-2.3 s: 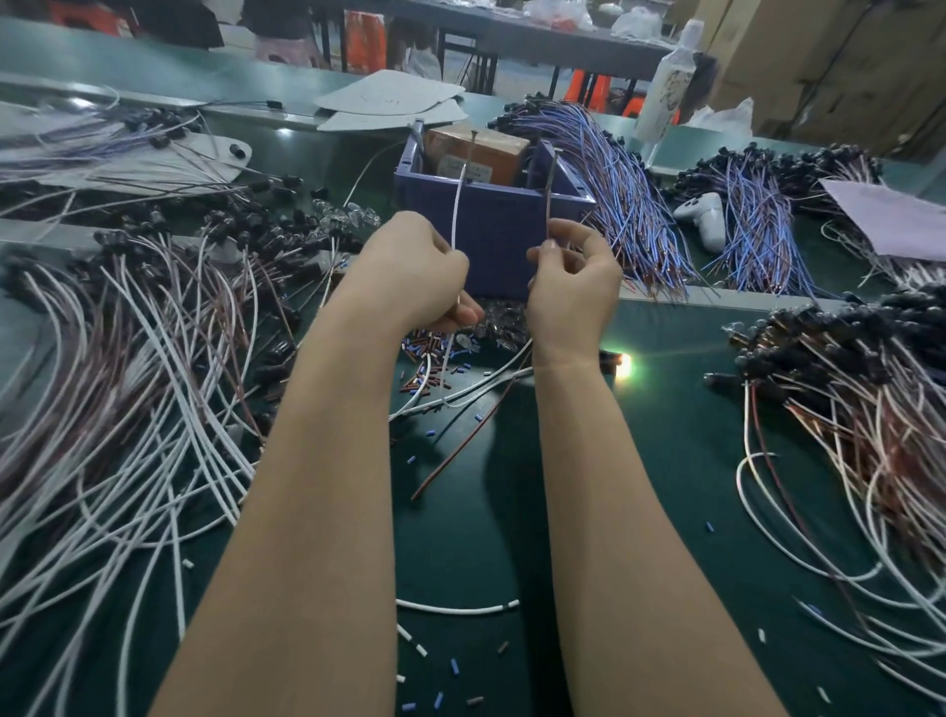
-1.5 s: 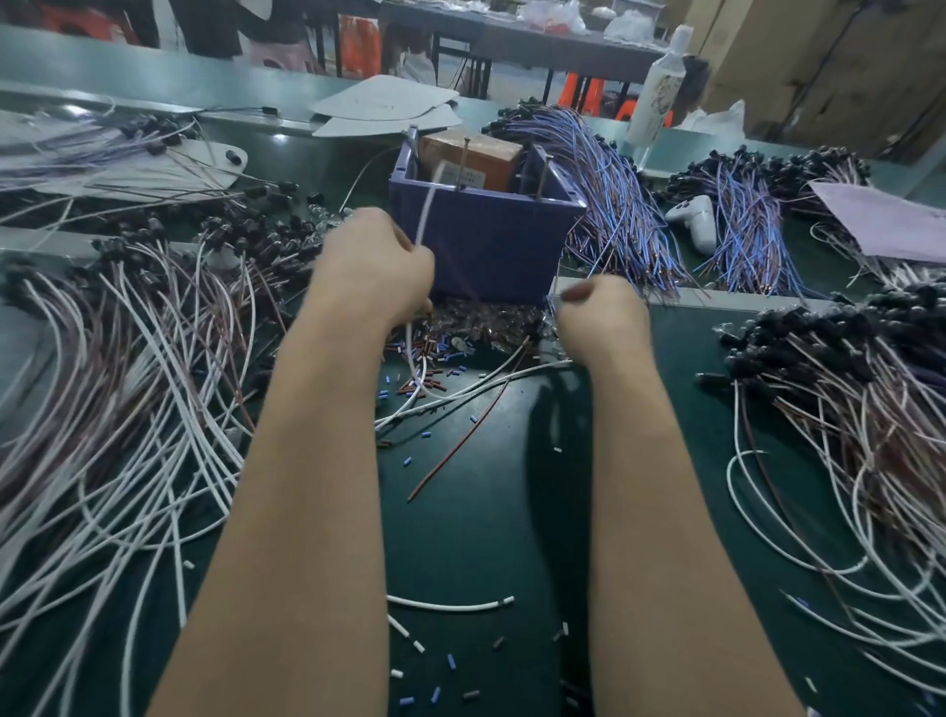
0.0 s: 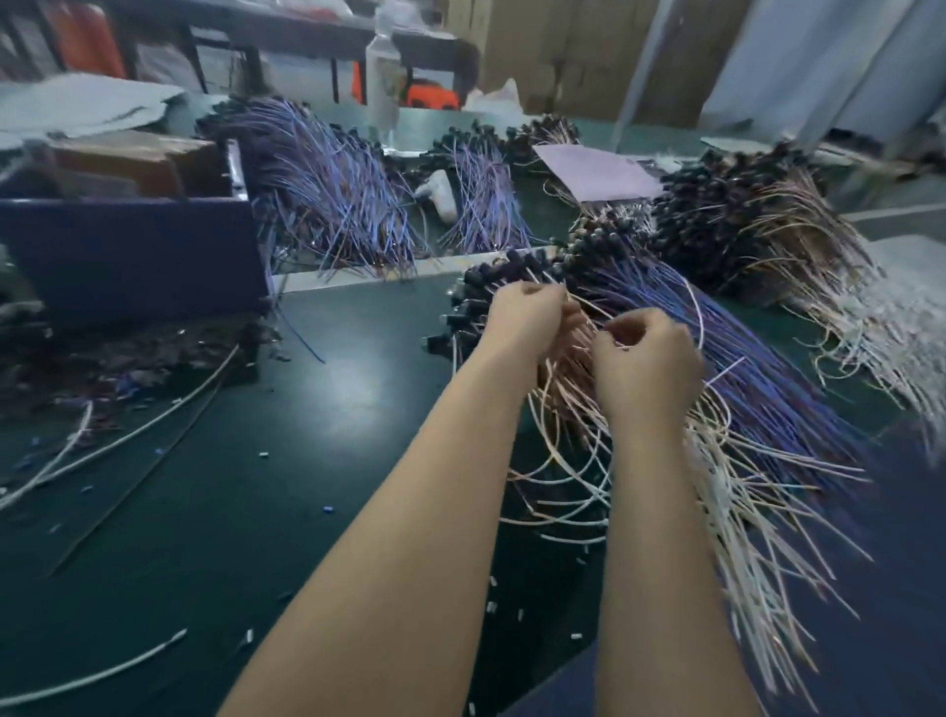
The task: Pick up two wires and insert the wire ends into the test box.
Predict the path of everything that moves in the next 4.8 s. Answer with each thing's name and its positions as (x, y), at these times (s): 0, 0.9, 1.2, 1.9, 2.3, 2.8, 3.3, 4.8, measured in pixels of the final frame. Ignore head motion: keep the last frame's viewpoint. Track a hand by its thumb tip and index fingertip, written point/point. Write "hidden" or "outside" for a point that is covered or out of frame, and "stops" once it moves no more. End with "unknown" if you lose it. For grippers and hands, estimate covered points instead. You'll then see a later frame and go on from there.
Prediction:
white and brown wire pair with black lamp socket: hidden hidden outside outside outside (174, 261) (87, 214) (150, 291)
right hand: (606, 329)/(606, 321) outside outside outside outside (216, 231)/(210, 232) (62, 334)/(16, 335) (60, 226)/(79, 252)

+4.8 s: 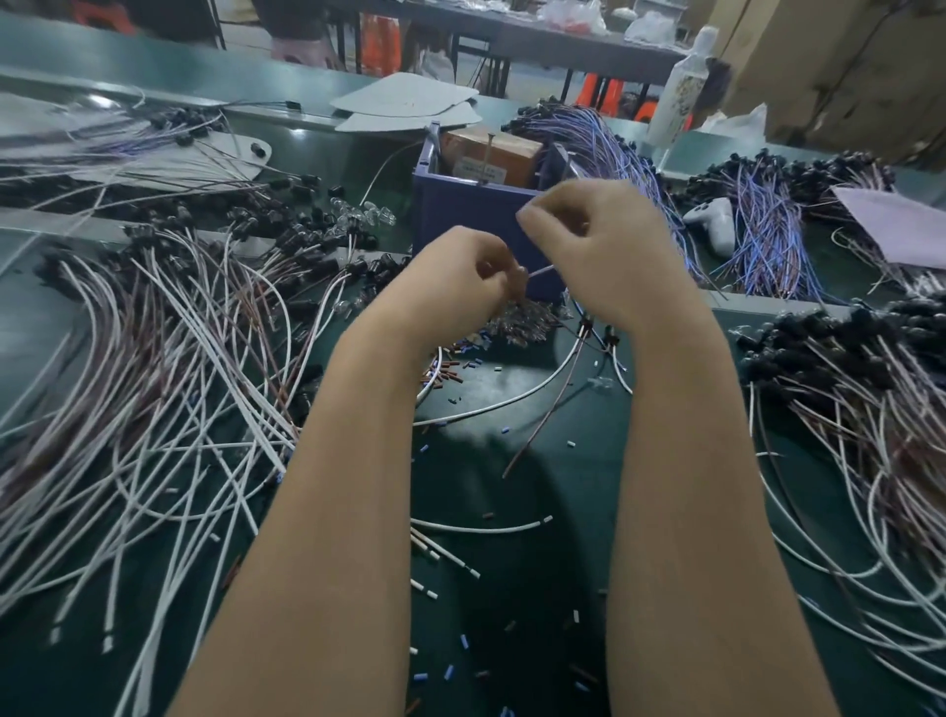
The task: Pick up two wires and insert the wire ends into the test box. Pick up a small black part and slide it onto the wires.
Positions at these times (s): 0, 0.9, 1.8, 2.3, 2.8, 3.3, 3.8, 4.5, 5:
white and brown wire pair with black lamp socket: (544, 271) (517, 279) (594, 241) (520, 269) (548, 321) (571, 323) (559, 316) (558, 315) (551, 315)
left hand: (512, 272)/(519, 291) (502, 265)/(490, 309) (501, 279)/(506, 293) (510, 244)/(534, 261) (459, 217)/(481, 214) (459, 203)/(465, 195) (464, 205)/(470, 200) (474, 205)/(478, 199) (474, 205)/(477, 201)
right hand: (518, 203)/(512, 227) (534, 254)/(525, 289) (605, 226)/(583, 256) (509, 268)/(515, 283) (559, 276)/(546, 281) (589, 265)/(577, 260) (580, 258)/(574, 251) (579, 260)/(570, 256) (567, 255)/(548, 240)

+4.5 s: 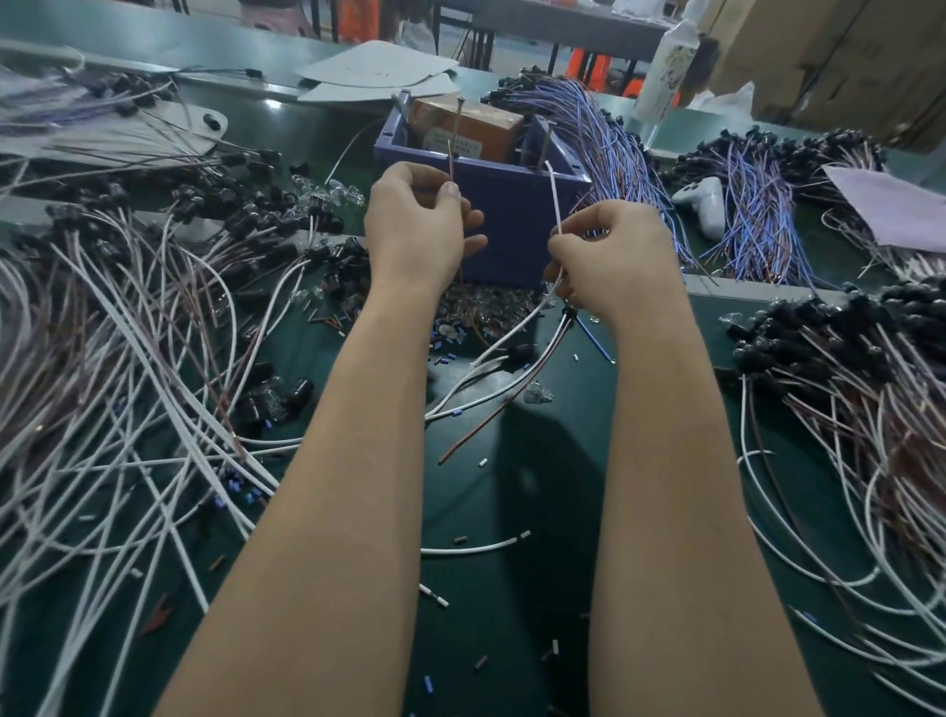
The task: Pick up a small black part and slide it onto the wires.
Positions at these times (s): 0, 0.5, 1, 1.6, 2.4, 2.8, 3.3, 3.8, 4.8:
white and brown wire pair with black lamp socket: (538, 308) (530, 307) (525, 311) (544, 355) (531, 355) (482, 456) (463, 385) (446, 383) (445, 404)
left hand: (444, 182)/(447, 176) (443, 183)/(447, 179) (446, 186)/(449, 180) (372, 79)/(337, 41) (509, 301)/(506, 313) (469, 283)/(466, 281) (486, 234)/(500, 210) (493, 238)/(519, 208) (475, 201)/(492, 206)
right hand: (561, 245)/(551, 240) (548, 240)/(527, 223) (534, 221)/(529, 207) (522, 261)/(515, 311) (503, 289)/(503, 289) (578, 244)/(575, 233) (498, 246)/(509, 206) (505, 236)/(498, 241) (485, 192)/(493, 179)

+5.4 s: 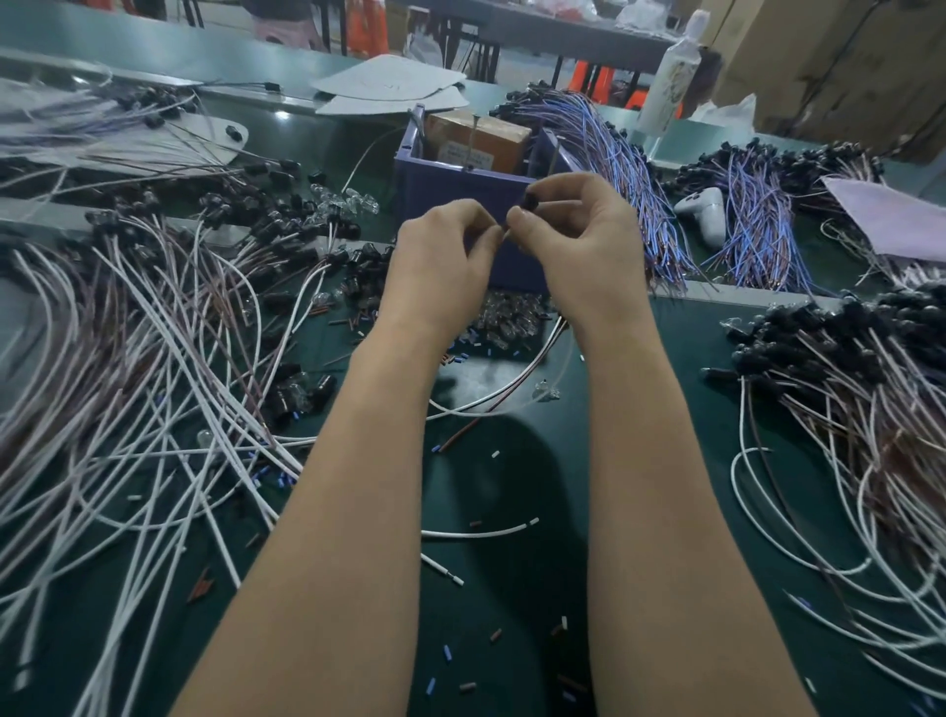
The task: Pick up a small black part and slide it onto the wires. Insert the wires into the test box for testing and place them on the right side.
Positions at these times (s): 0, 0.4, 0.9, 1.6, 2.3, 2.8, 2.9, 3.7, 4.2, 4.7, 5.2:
white and brown wire pair with black lamp socket: (473, 414) (472, 435) (445, 400) (424, 420) (438, 459) (531, 222) (445, 227) (499, 231) (507, 240) (481, 344) (504, 369)
left hand: (494, 223)/(500, 230) (481, 229)/(490, 210) (480, 230)/(490, 206) (486, 221)/(512, 196) (505, 209)/(515, 196) (565, 231)/(520, 238) (593, 209)/(563, 287) (491, 248)/(507, 280) (404, 162)/(415, 174) (349, 207)/(382, 209) (446, 210)/(467, 239)
right hand: (510, 213)/(525, 198) (511, 282)/(501, 297) (511, 255)/(514, 261) (508, 192)/(508, 196) (522, 188)/(520, 194) (561, 201)/(565, 217) (588, 200)/(590, 219) (506, 211)/(496, 275) (524, 234)/(499, 261) (473, 315)/(480, 347) (560, 239)/(560, 213)

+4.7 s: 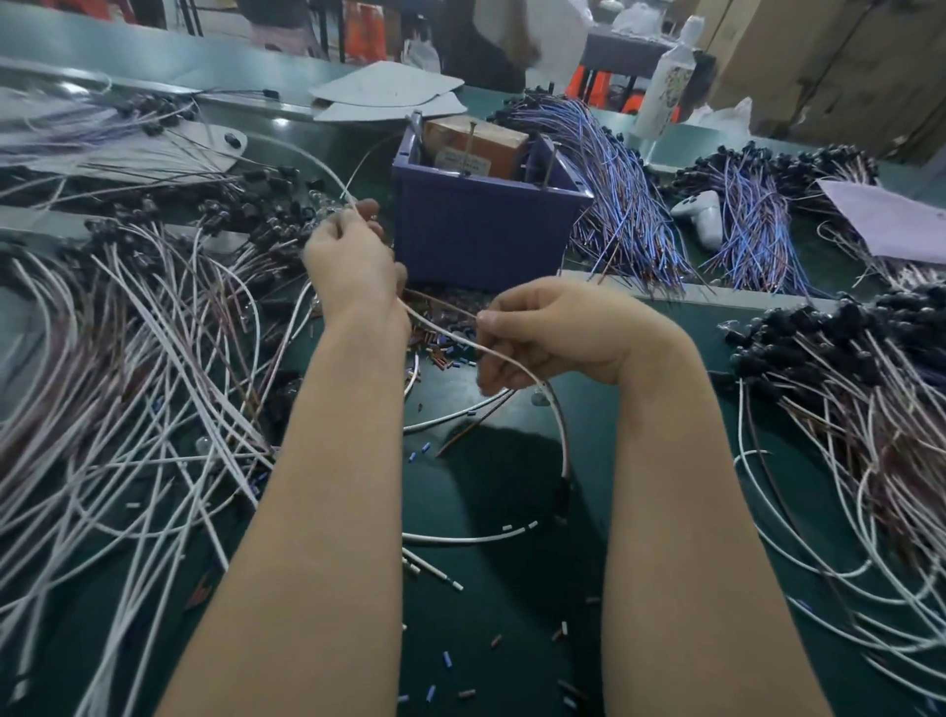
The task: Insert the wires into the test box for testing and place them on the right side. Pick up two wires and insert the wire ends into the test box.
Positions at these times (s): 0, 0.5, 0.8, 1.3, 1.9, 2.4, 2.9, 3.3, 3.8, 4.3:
white and brown wire pair with black lamp socket: (480, 347) (504, 372) (506, 385) (505, 408) (502, 411) (498, 416) (500, 422) (408, 405) (913, 254) outside
left hand: (349, 213)/(382, 215) (445, 216)/(466, 244) (469, 211)/(479, 232) (504, 243)/(513, 267) (499, 252)/(505, 273) (496, 256)/(502, 280) (480, 172)/(475, 120) (565, 391)/(559, 372) unknown
right hand: (472, 319)/(479, 350) (557, 243)/(557, 217) (554, 254)/(556, 217) (557, 253)/(546, 219) (574, 244)/(546, 213) (549, 253)/(534, 227) (545, 380)/(564, 378) (593, 336)/(577, 339) outside/(888, 142) outside

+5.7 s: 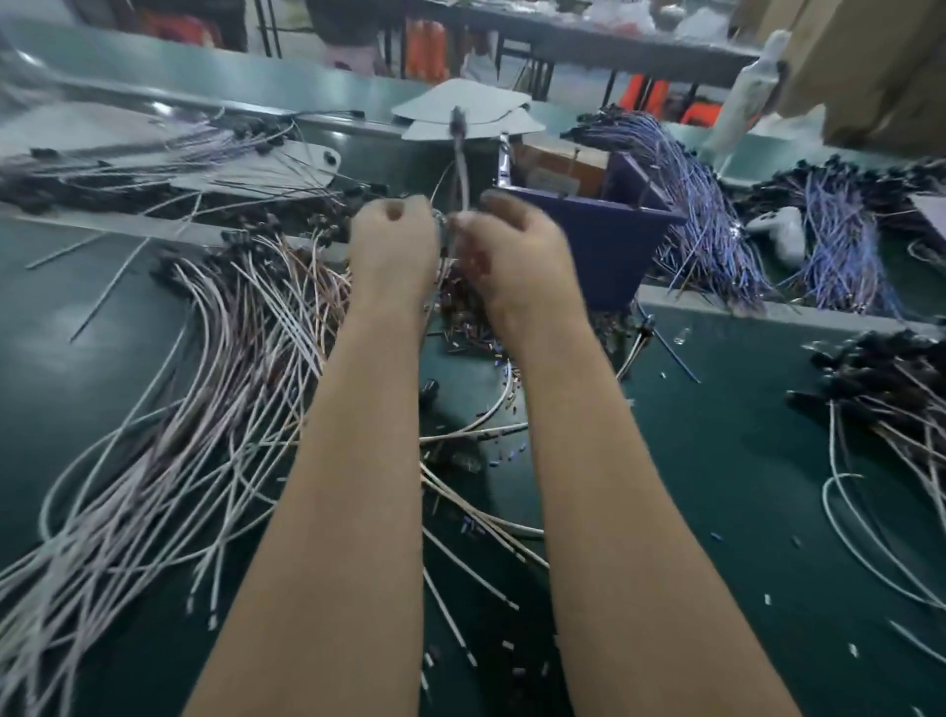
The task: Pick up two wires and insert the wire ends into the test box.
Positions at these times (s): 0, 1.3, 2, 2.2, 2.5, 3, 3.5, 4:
white and brown wire pair with black lamp socket: (460, 207) (663, 264) (635, 315) (629, 323) (657, 331) (657, 274) (651, 294) (657, 275)
left hand: (415, 198)/(432, 203) (582, 249)/(594, 264) (600, 255)/(598, 268) (591, 249)/(591, 260) (582, 251)/(588, 270) (554, 243)/(567, 240) (507, 221)/(529, 236) (592, 242)/(592, 243)
right hand: (454, 226)/(472, 202) (764, 250)/(762, 250) (632, 248)/(618, 282) (613, 253)/(601, 283) (597, 275)/(597, 306) (646, 255)/(637, 284) (641, 273)/(634, 303) (640, 246)/(628, 266)

